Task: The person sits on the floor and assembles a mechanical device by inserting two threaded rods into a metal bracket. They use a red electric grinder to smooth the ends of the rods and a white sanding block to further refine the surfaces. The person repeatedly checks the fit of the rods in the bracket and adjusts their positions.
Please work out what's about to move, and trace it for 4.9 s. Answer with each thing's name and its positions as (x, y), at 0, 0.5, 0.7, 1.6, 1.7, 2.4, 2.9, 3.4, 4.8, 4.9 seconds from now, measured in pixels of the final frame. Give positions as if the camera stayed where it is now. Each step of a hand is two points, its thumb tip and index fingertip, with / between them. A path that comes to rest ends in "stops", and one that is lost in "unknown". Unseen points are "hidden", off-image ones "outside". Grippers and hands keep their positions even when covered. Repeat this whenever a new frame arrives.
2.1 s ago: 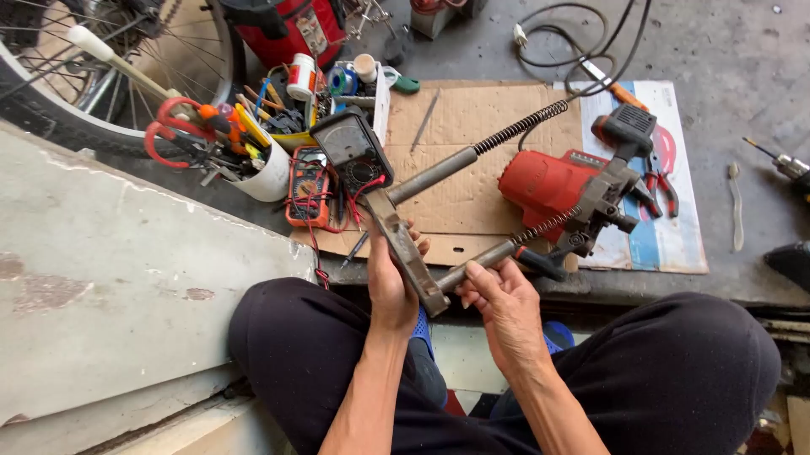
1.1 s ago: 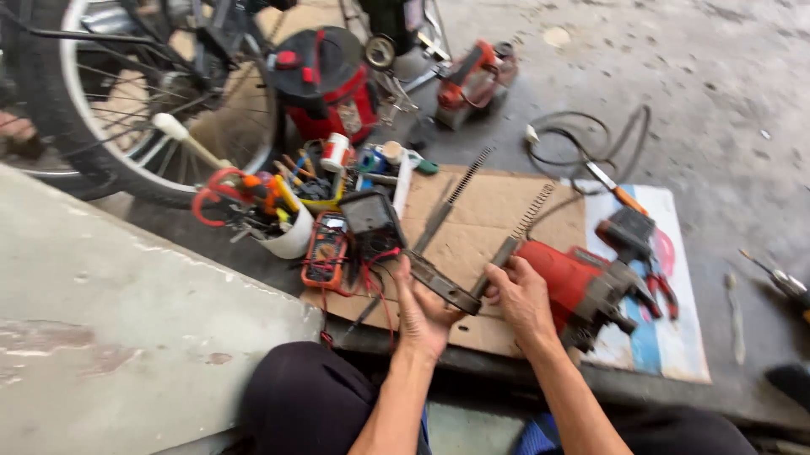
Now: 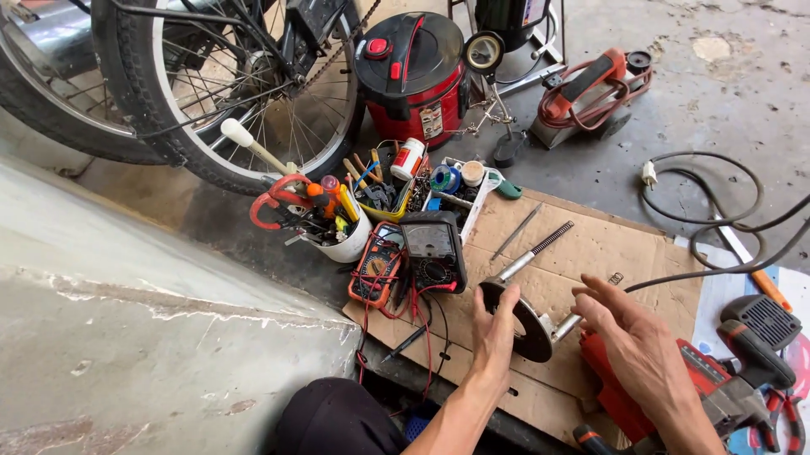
black analog multimeter: (433, 252) (433, 252) (433, 252) (402, 263) (407, 267) (429, 258) (427, 241) (417, 248) stops
left hand: (513, 288)/(479, 290) (324, 224)/(380, 224) (380, 255)/(399, 255) (427, 254)/(357, 226) (436, 261)/(367, 227) (461, 260)/(393, 218) (458, 243)/(389, 209) (376, 281)/(348, 263) (377, 250)/(365, 231) (406, 222)/(398, 204)
right hand: (585, 302)/(588, 278) (598, 322)/(595, 302) (607, 350)/(618, 318) (580, 345)/(598, 305) (575, 347)/(588, 304) (566, 350)/(579, 310) (564, 359)/(574, 315) (567, 393)/(579, 351) (576, 403)/(584, 361) (574, 404)/(584, 363)

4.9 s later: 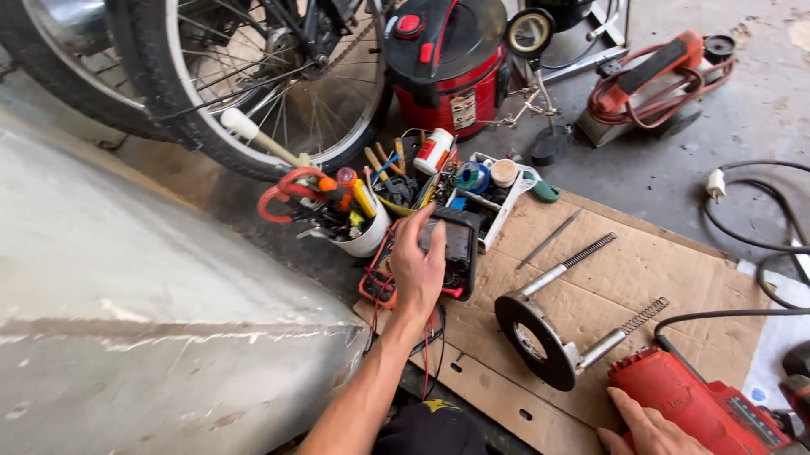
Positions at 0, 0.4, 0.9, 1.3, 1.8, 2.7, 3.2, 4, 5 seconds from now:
black analog multimeter: (454, 253) (454, 253) (454, 253) (454, 253) (454, 253) (443, 286) (434, 293) (425, 285) (456, 269)
blue solder spool: (471, 176) (475, 177) (450, 138) (465, 156) (476, 176) stops
left hand: (441, 229)/(433, 208) (477, 190)/(468, 158) (461, 140)/(439, 127) (479, 156)/(459, 147) (475, 174)/(441, 155) (473, 283)/(418, 226) (468, 301)/(400, 252) (444, 282)/(372, 244) (484, 288)/(439, 225)
right hand: (607, 434)/(622, 390) (605, 444)/(623, 399) (601, 444)/(617, 403) (601, 447)/(617, 402) (602, 440)/(617, 397) (594, 427)/(605, 386) (598, 421)/(609, 379) (601, 412)/(616, 371) (604, 414)/(618, 374)

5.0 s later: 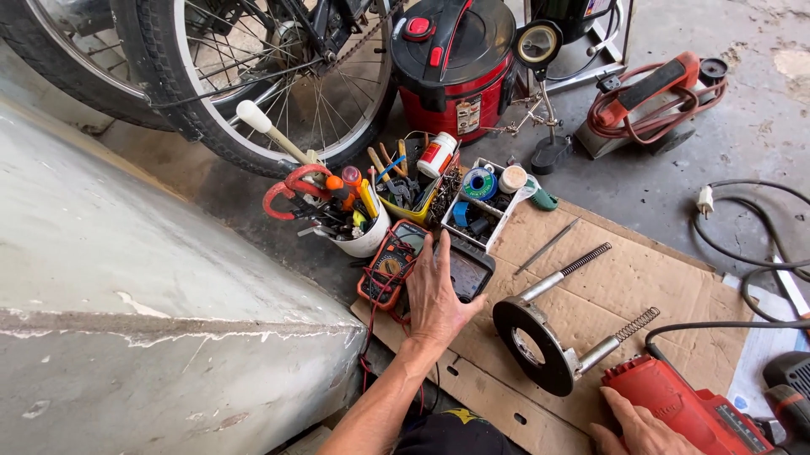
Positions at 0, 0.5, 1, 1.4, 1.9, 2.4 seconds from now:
left hand: (485, 298)/(444, 234) (460, 277)/(410, 237) (432, 210)/(417, 197) (432, 200)/(428, 199) (427, 199)/(426, 183) (440, 188)/(438, 189)
right hand: (599, 430)/(614, 391) (605, 429)/(617, 390) (633, 425)/(649, 392) (673, 431)/(686, 400) (649, 425)/(667, 398) (645, 446)/(659, 411)

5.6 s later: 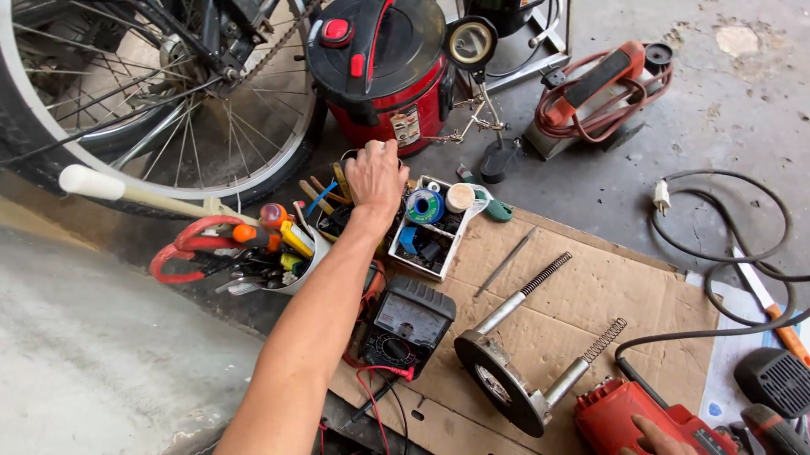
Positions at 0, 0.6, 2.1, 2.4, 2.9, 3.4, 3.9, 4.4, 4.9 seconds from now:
metal router base with two spring rods: (504, 380) (504, 380) (503, 356) (497, 363) (560, 443) (560, 440) (565, 441) (565, 440) (573, 430)
white-grey sanding block: hidden (427, 233) outside outside outside hidden hidden hidden hidden
left hand: (403, 169)/(391, 152) (408, 204)/(416, 197) (567, 399)/(493, 375) (548, 401)/(522, 392) outside outside outside outside outside
right hand: outside/(646, 426) outside/(680, 451) outside outside outside outside outside outside outside

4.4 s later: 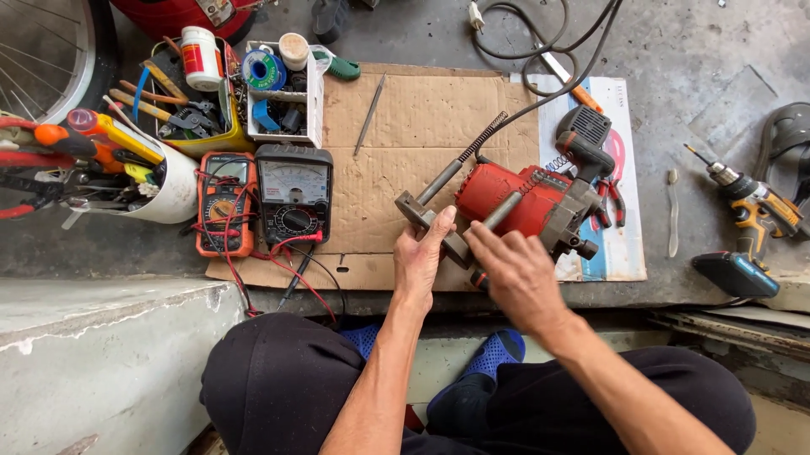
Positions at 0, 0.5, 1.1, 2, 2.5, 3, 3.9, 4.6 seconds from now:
metal router base with two spring rods: (434, 227) (435, 212) (439, 204) (450, 201) (449, 201) (457, 197) (443, 204) (438, 215)
left hand: (454, 211)/(441, 221) (479, 226)/(449, 220) (491, 240)/(451, 216) (499, 251)/(461, 212) (497, 252)/(460, 206) (503, 246)/(463, 206) (486, 236)/(444, 200) (475, 224)/(442, 206)
right hand: (493, 252)/(468, 235) (521, 224)/(503, 202) (532, 219)/(516, 194) (530, 221)/(508, 198) (506, 226)/(474, 207) (500, 238)/(481, 211) (507, 253)/(479, 218) (506, 257)/(481, 213)

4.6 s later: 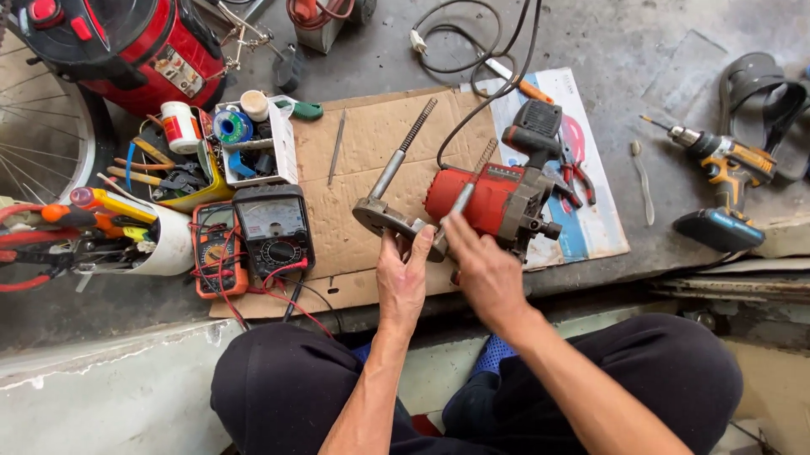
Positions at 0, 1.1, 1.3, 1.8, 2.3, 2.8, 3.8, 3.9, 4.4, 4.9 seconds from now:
metal router base with two spring rods: (399, 227) (401, 230) (400, 230) (402, 226) (406, 226) (411, 252) stops
left hand: (433, 229)/(406, 218) (429, 225)/(410, 222) (428, 225)/(409, 222) (432, 223)/(406, 218) (438, 228)/(410, 218) (390, 224)/(406, 236) (411, 231)/(415, 241) (412, 233)/(414, 240) (415, 234)/(407, 237) (417, 231)/(401, 237)
right hand: (477, 254)/(444, 218) (485, 222)/(461, 195) (479, 240)/(449, 214) (472, 253)/(438, 228) (486, 222)/(463, 199) (461, 272)/(432, 237) (464, 250)/(440, 217) (470, 233)/(451, 199) (458, 249)/(437, 226) (467, 249)/(445, 212)

